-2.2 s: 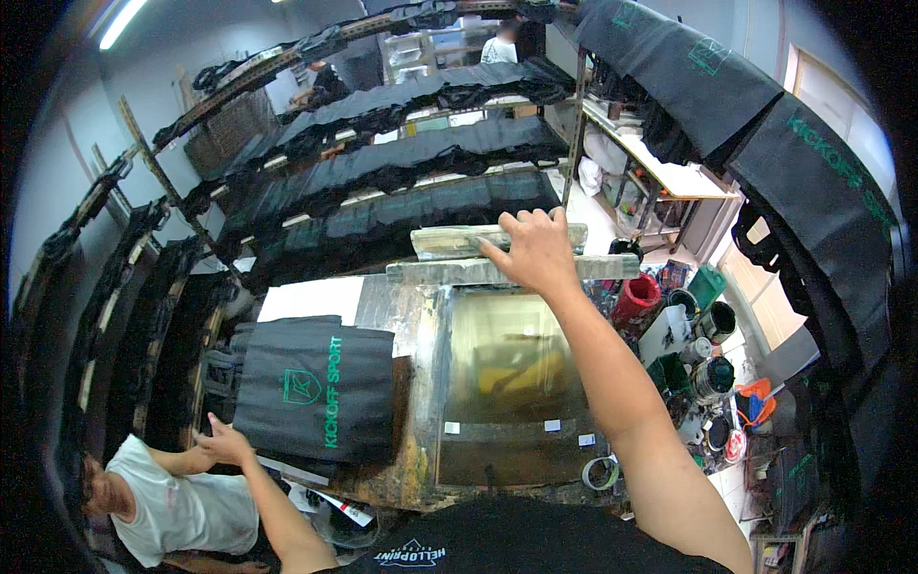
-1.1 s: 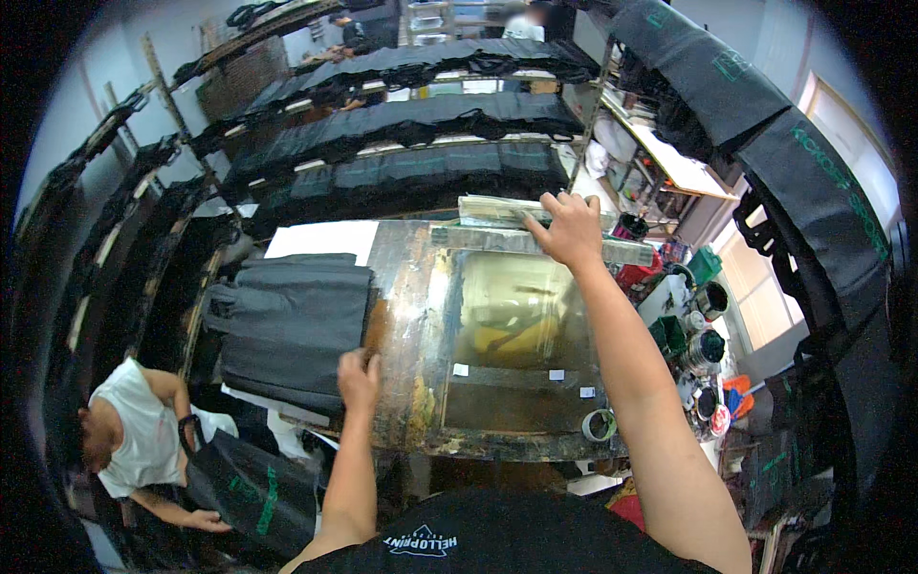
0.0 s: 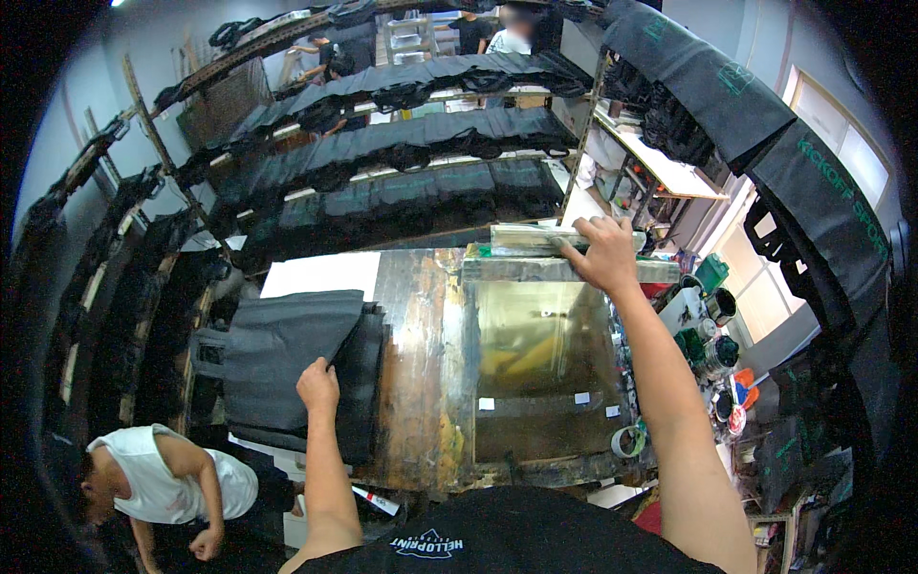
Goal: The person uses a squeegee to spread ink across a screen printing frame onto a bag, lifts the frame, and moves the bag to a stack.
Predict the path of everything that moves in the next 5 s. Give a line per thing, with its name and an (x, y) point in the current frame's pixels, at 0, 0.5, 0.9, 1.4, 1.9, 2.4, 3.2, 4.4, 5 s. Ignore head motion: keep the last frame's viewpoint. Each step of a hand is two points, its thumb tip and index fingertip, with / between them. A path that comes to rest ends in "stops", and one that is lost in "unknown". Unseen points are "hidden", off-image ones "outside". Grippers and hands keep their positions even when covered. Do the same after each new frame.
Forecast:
wooden squeegee: (565, 240) (558, 233) (557, 224) (562, 225) (557, 202) (557, 199) (560, 299) (543, 374) (526, 271)
screen printing frame with green ink: (569, 270) (560, 264) (562, 257) (562, 259) (557, 239) (559, 238) (555, 290) (539, 334) (531, 349)
black tote bag: (288, 357) (289, 352) (327, 336) (455, 350) (529, 318) (537, 337) (551, 362) stops
left hand: (330, 366)/(323, 372) (305, 349)/(301, 353) (401, 331)/(397, 336) (530, 384)/(517, 363) (561, 371)/(556, 347) (576, 414)/(570, 386) (451, 333)/(483, 331) (458, 400)/(470, 411) (448, 405)/(465, 419)
right hand: (562, 245)/(579, 231) (554, 235)/(572, 221) (558, 227)/(575, 216) (558, 226)/(575, 212) (553, 199)/(570, 185) (556, 199)/(573, 184) (555, 312)/(571, 283) (565, 375)/(555, 362) (541, 275)/(533, 254)

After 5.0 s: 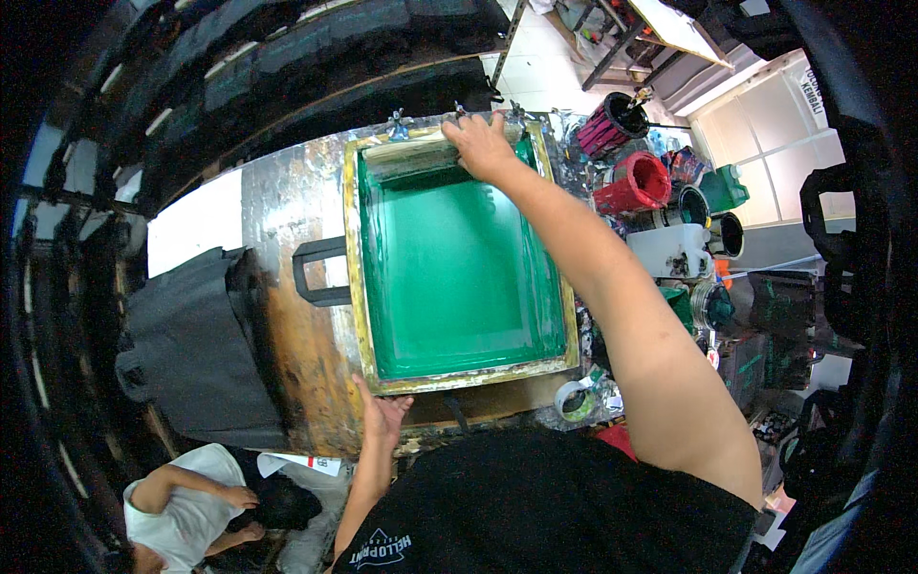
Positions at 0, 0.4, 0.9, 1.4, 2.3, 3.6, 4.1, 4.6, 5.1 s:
wooden squeegee: (439, 155) (437, 150) (440, 154) (442, 202) (460, 326) (466, 317) (440, 162) (436, 141) (431, 178)
screen printing frame with green ink: (458, 258) (454, 256) (459, 257) (459, 257) (459, 257) (468, 258) (460, 186) (468, 169) (452, 192)
black tote bag: (432, 452) (432, 452) (432, 452) (432, 452) (432, 452) (432, 452) (454, 276) (375, 382) (208, 383)
left hand: (351, 376)/(382, 368) (382, 359)/(409, 377) (421, 170)/(386, 154) (424, 218)/(390, 207) (441, 349)/(412, 328) (359, 364)/(322, 327) (388, 331)/(344, 316) (275, 308)/(271, 289) (147, 440)/(137, 432)
right hand: (464, 157)/(447, 130) (462, 153)/(447, 131) (481, 161)/(475, 143) (487, 207)/(484, 191) (500, 335)/(500, 312) (504, 334)/(518, 299) (450, 157)/(517, 118) (466, 142)/(535, 110) (465, 170)/(527, 136)

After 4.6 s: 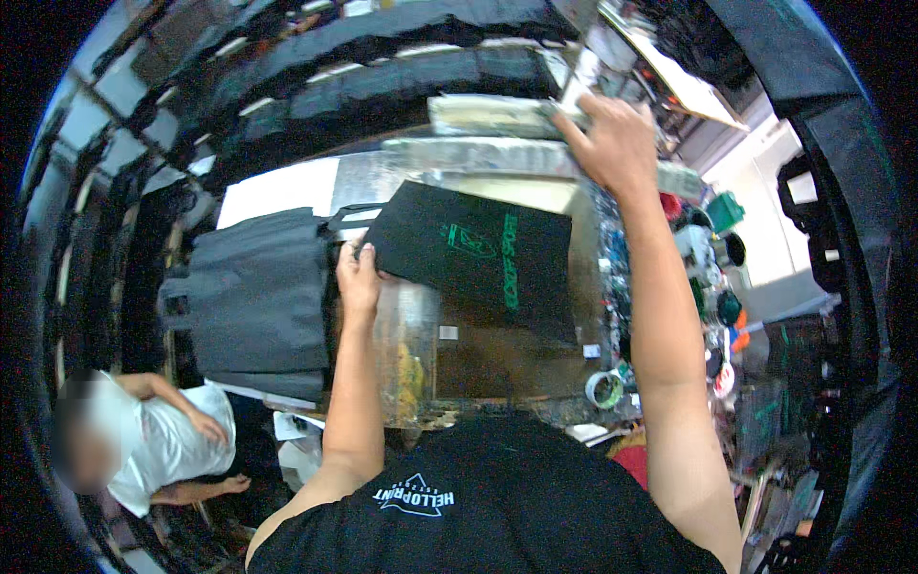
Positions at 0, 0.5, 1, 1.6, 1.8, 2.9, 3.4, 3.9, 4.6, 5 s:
wooden squeegee: (534, 119) (528, 138) (539, 128) (535, 126) (535, 125) (537, 144) (541, 138) (538, 128) (531, 128) (544, 141)
screen printing frame with green ink: (539, 159) (527, 174) (549, 164) (542, 167) (543, 166) (545, 180) (546, 177) (547, 170) (538, 168) (549, 182)
black tote bag: (473, 255) (262, 317) (235, 510) (235, 510) (235, 510) hidden hidden hidden hidden hidden
black tote bag: (254, 297) (254, 297) (254, 297) (256, 296) (250, 298) (254, 293) (254, 297) (240, 304) (382, 277) (483, 256)
left hand: (366, 246)/(364, 233) (166, 362)/(158, 353) (337, 319)/(327, 310) (330, 306)/(304, 300) (309, 295)/(301, 299) (307, 289)/(298, 304) (303, 287)/(300, 298) (257, 269)/(256, 272) (476, 252)/(468, 237) (575, 261)/(562, 242)
right hand: (552, 116)/(584, 112) (550, 130)/(580, 125) (563, 129)/(590, 125) (555, 123)/(584, 122) (554, 123)/(586, 126) (553, 137)/(583, 141) (554, 135)/(586, 140) (563, 130)/(588, 124) (550, 129)/(578, 123) (556, 137)/(586, 137)

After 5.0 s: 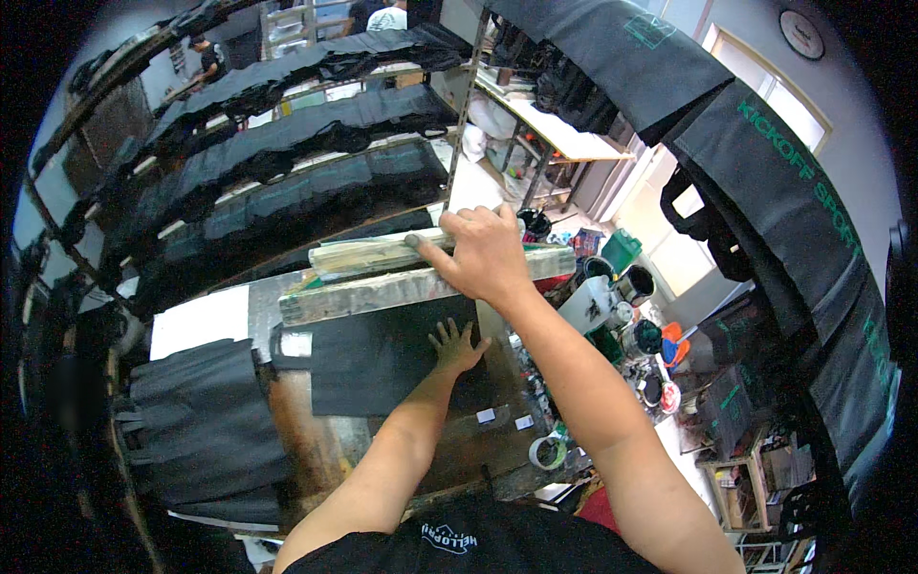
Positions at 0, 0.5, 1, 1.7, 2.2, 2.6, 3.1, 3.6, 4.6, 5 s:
wooden squeegee: (412, 251) (390, 234) (394, 234) (420, 352) (428, 403) (413, 348) (396, 278) (398, 269) (420, 381) (428, 413)
screen printing frame with green ink: (427, 286) (407, 265) (415, 265) (417, 324) (418, 347) (419, 351) (420, 360) (419, 348) stops
black tote bag: (394, 359) (399, 343) (426, 357) (426, 428) stops
left hand: (483, 341)/(466, 326) (443, 440)/(428, 396) (491, 452)/(462, 403) (293, 433)/(341, 397) (339, 446)/(364, 441) (341, 452)/(367, 448) (346, 448)/(383, 465) (401, 289)/(376, 266) (414, 395)/(388, 387) (423, 428)/(397, 415)
right hand: (421, 245)/(451, 235) (401, 231)/(436, 218) (403, 226)/(433, 210) (449, 358)/(455, 327) (464, 405)/(456, 379) (448, 346)/(437, 326) (424, 274)/(413, 252) (428, 270)/(422, 259) (451, 376)/(447, 370) (463, 408)/(457, 400)

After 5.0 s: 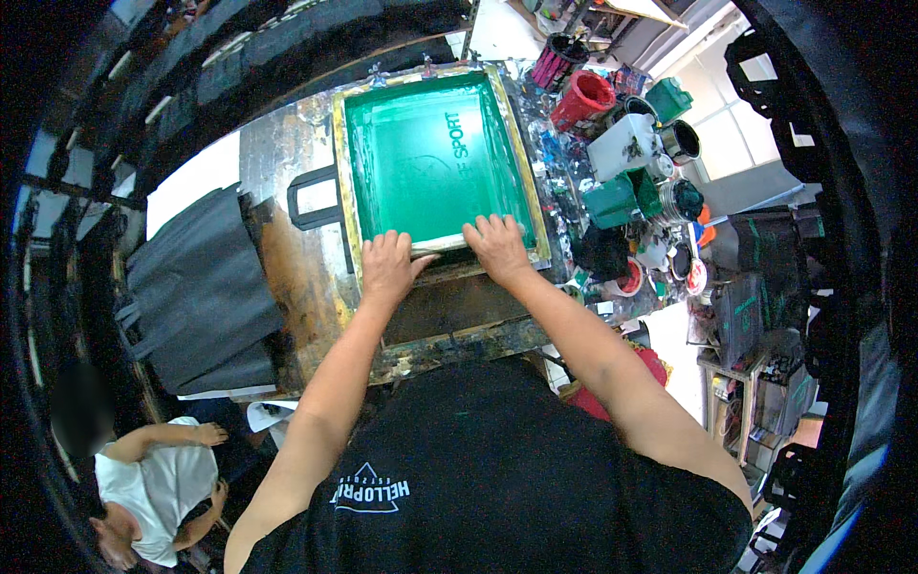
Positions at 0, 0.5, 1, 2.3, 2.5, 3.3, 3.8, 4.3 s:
wooden squeegee: (439, 245) (449, 260) (433, 146) (418, 40) (410, 39) (410, 40) (421, 31) (416, 39)
screen printing frame with green ink: (435, 172) (437, 180) (436, 132) (446, 84) (442, 81) (442, 81) (453, 74) (431, 90)
black tote bag: (424, 251) (424, 251) (424, 251) (246, 302) (218, 328) (239, 485) (239, 485) hidden
black tote bag: (198, 291) (198, 291) (198, 291) hidden hidden (201, 308) (213, 258) (400, 199)
left hand: (432, 263)/(404, 247) (385, 302)/(354, 278) (347, 220)/(295, 197) (157, 368)/(160, 359) (161, 417)/(161, 422) (275, 331)/(246, 302) (272, 259)/(273, 230) (457, 290)/(425, 238)
right hand: (479, 243)/(473, 233) (477, 269)/(465, 249) (456, 161)/(472, 113) (439, 38)/(472, 13) (436, 37)/(468, 14) (444, 36)/(474, 11) (450, 29)/(481, 3) (427, 36)/(465, 11)

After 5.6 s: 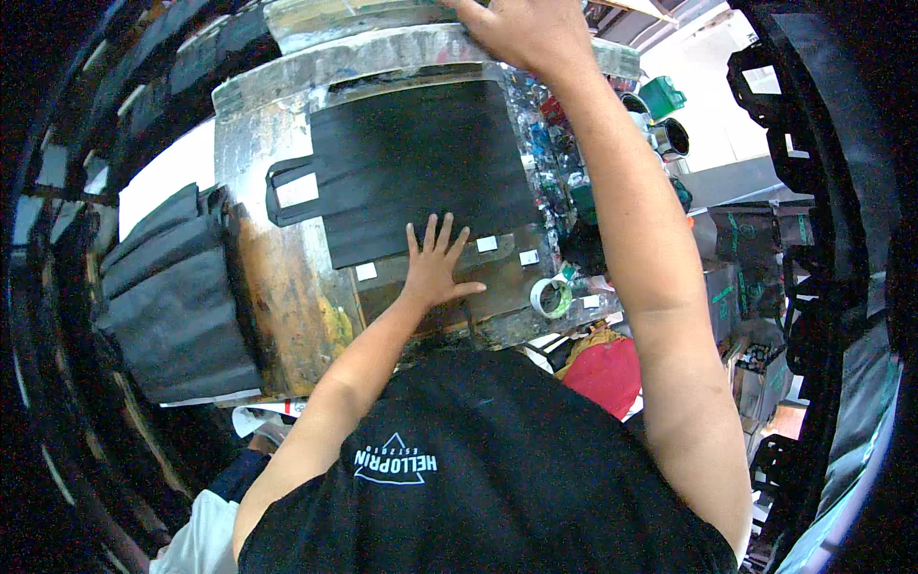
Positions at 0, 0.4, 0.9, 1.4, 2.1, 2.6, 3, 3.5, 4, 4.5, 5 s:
wooden squeegee: (409, 11) (414, 14) (429, 187) (439, 217) (418, 144) (385, 93) (402, 74) (412, 78) (428, 97) (420, 102) (402, 79)
screen printing frame with green ink: (420, 56) (424, 58) (422, 143) (423, 163) (423, 170) (417, 184) (419, 169) stops
left hand: (481, 289)/(464, 229) (481, 287)/(461, 231) (297, 267)/(345, 242) (324, 278)/(358, 270) (325, 287)/(363, 278) (328, 285)/(373, 304) (369, 177)/(350, 177) (404, 85)/(381, 75) (424, 103)/(406, 76) (409, 107)/(390, 88) (398, 88)/(371, 77)
right hand: outside outside (480, 191)/(468, 155) (482, 221)/(469, 188) (458, 129)/(439, 115) (421, 80)/(401, 61) (440, 67)/(428, 53) (444, 83)/(437, 72) (460, 110)/(458, 102) (453, 116)/(449, 99) (437, 81)/(426, 70)

